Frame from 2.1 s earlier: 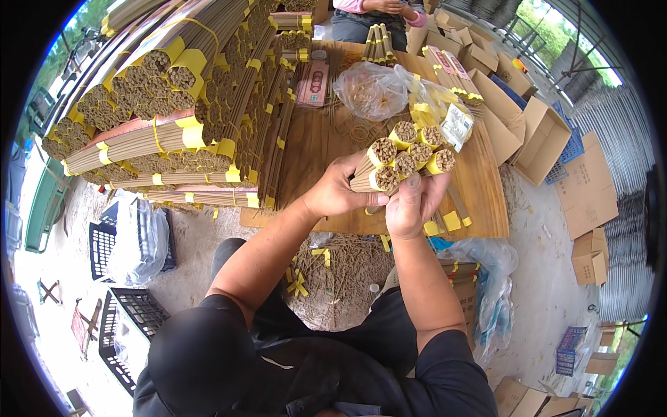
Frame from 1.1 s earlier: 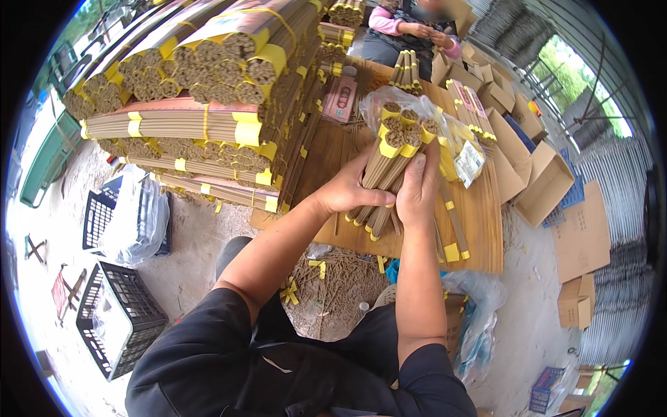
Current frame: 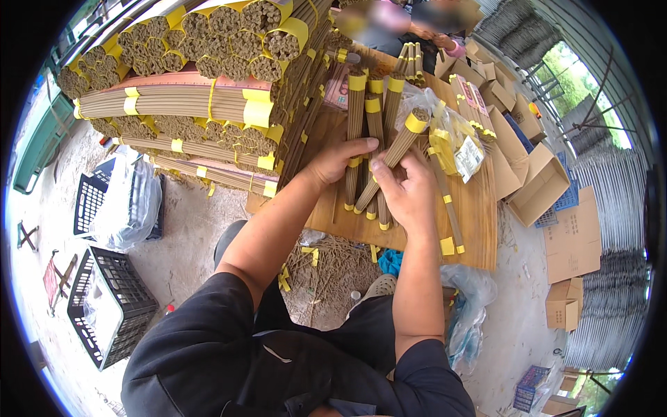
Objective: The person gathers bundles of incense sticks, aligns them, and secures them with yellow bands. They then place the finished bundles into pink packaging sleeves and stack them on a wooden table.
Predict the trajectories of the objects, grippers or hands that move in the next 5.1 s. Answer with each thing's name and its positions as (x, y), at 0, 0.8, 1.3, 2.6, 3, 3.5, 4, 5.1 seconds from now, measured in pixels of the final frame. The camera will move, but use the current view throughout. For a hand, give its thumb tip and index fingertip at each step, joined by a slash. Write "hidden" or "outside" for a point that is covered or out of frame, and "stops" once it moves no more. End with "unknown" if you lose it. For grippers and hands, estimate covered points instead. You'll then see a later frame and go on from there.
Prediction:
bunch of yellow-banded incense bundles: (377, 141) (363, 141) (367, 140) (430, 163) (435, 171) (433, 167) (437, 173) (427, 161)
left hand: (377, 144)/(385, 127) (376, 139)/(377, 122) (374, 141)/(378, 126) (414, 189)/(414, 141) (415, 196)/(410, 136) (417, 192)/(411, 139) (415, 205)/(411, 145) (404, 215)/(410, 135)
right hand: (377, 164)/(383, 156) (465, 202)/(461, 180) (449, 182)/(442, 189) (424, 178)/(452, 160) (422, 203)/(451, 163) (429, 178)/(463, 150) (408, 196)/(464, 160) (416, 157)/(440, 136)

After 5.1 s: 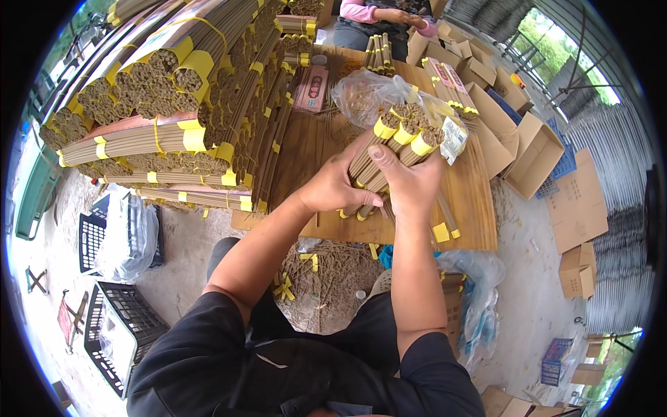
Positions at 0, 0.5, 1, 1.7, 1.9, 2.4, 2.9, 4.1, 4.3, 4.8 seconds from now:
bunch of yellow-banded incense bundles: (394, 149) (394, 153) (392, 140) (328, 136) (328, 135) (327, 129) (329, 134) (375, 132) (396, 141) (389, 139)
left hand: (382, 208)/(376, 127) (376, 202)/(385, 153) (381, 196)/(366, 123) (352, 158)/(342, 132) (350, 154)/(337, 133) (349, 150)/(339, 129) (349, 153)/(338, 131) (377, 166)/(358, 124) (384, 178)/(372, 134) (379, 172)/(366, 129)
right hand: (375, 148)/(401, 122) (376, 178)/(394, 131) (358, 144)/(410, 120) (366, 154)/(375, 147) (411, 142)/(410, 135) (414, 156)/(407, 159) (414, 158)/(404, 163) (392, 153)/(395, 120) (387, 158)/(392, 129) (384, 158)/(389, 137)

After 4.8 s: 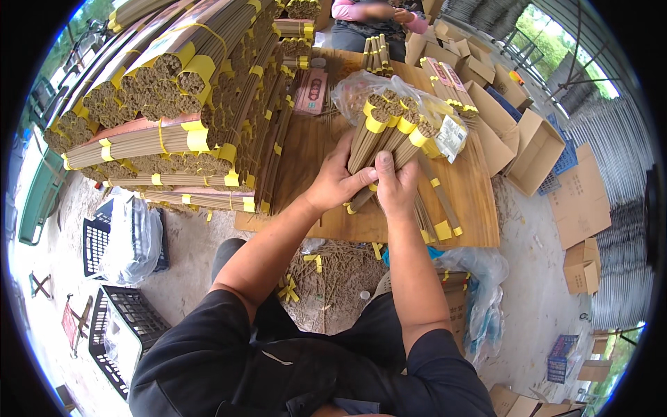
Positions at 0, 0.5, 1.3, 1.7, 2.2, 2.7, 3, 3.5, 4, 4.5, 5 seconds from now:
bunch of yellow-banded incense bundles: (388, 138) (386, 136) (394, 148) (384, 142) (378, 140) (362, 110) (344, 153) (324, 160) (311, 156) (309, 156) (315, 161)
left hand: (379, 170)/(365, 128) (381, 182)/(363, 123) (380, 204)/(378, 155) (378, 199)/(368, 153) (375, 192)/(369, 155) (366, 172)/(365, 144) (360, 172)/(361, 142) (331, 167)/(332, 127) (316, 157)/(316, 117) (313, 156)/(314, 118) (321, 162)/(320, 122)
right hand: (382, 156)/(387, 136) (389, 159)/(417, 117) (371, 156)/(415, 101) (354, 146)/(393, 104) (345, 150)/(375, 119) (351, 139)/(429, 110) (453, 256)/(460, 251) (427, 290)/(433, 302) (435, 286)/(442, 296) (440, 269)/(447, 281) (439, 272)/(440, 282)

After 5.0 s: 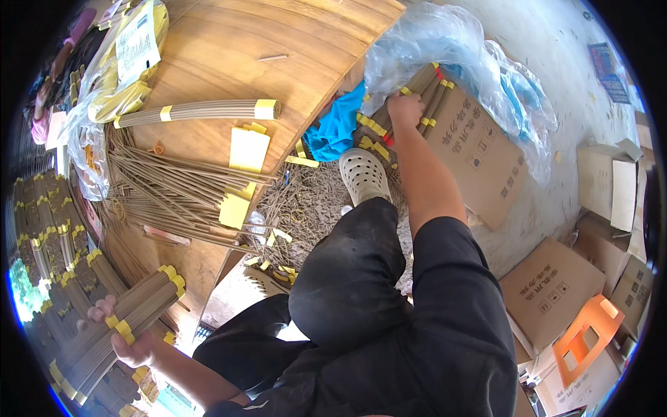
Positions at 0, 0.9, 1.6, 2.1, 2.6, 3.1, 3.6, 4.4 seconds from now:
bunch of yellow-banded incense bundles: (117, 328) (117, 327) (96, 356) (91, 373) (91, 388) (88, 377) (87, 378) (89, 359)
bunch of yellow-banded incense bundles: (425, 109) (430, 115) (263, 353) hidden hidden hidden hidden hidden
left hand: (115, 336)/(86, 318) (112, 335)/(84, 316) (125, 304)/(104, 285) (114, 308)/(84, 275) (123, 322)/(87, 279) (121, 300)/(89, 279) stops
right hand: (398, 94)/(414, 100) (424, 117)/(444, 125) (402, 140)/(396, 89) (115, 289)/(94, 278) (90, 335)/(64, 279) (87, 321)/(79, 284) (92, 328)/(67, 274) (81, 297)/(67, 266)

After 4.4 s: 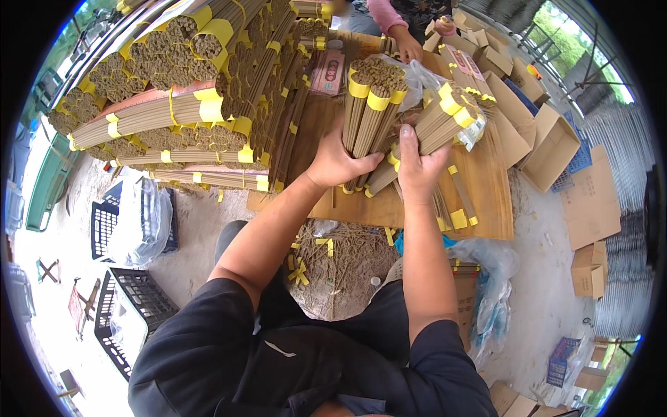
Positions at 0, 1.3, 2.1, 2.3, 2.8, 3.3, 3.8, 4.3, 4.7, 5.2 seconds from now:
bunch of yellow-banded incense bundles: (425, 136) (464, 150) (441, 154) (432, 157) (423, 143) (416, 139) (411, 137) (411, 145) (412, 143) (371, 147)
single yellow-banded incense bundle: (457, 182) (437, 109) (380, 110) (376, 135) (389, 122) hidden hidden hidden hidden hidden
left hand: (381, 159)/(369, 116) (406, 136)/(395, 105) (390, 127)/(399, 97) (395, 123)/(399, 107) (399, 127)/(399, 104) (400, 190)/(391, 129) (399, 186)/(402, 163) (399, 189)/(402, 170) (402, 187)/(398, 172) (381, 173)/(386, 143)
right hand: (405, 128)/(422, 120) (449, 169)/(463, 142) (401, 164)/(416, 140) (407, 151)/(415, 134) (396, 143)/(408, 122) (386, 146)/(408, 119) (384, 149)/(401, 120) (382, 156)/(415, 120) (380, 157)/(408, 121) (451, 278)/(452, 278)

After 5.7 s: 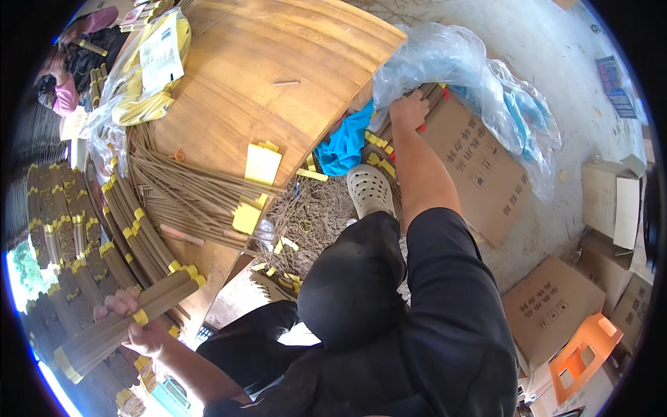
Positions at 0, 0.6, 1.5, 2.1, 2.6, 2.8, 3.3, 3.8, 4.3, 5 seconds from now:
bunch of yellow-banded incense bundles: (127, 321) (128, 323) (130, 322) (130, 322) (107, 281) (111, 278) (109, 285) (112, 328) (108, 318) (105, 317)
bunch of yellow-banded incense bundles: (422, 102) (427, 111) (431, 122) (446, 150) (470, 127) (182, 100) (96, 239) (94, 275) (104, 265) (109, 270)
left hand: (135, 327)/(106, 308) (135, 331)/(105, 310) (134, 333)/(107, 314) (133, 331)/(108, 312) (138, 283)/(130, 260) (143, 287)/(121, 270) (146, 305)/(110, 275) (143, 330)/(104, 290) (137, 321)/(105, 288) (135, 319)/(96, 283)
right hand: (399, 97)/(417, 96) (403, 104)/(439, 102) (426, 109)/(456, 111) (445, 134)/(450, 128) (464, 110)/(460, 77) (75, 218)/(77, 129) (98, 329)/(75, 266) (93, 362)/(53, 290) (94, 338)/(74, 301) (101, 335)/(81, 317)

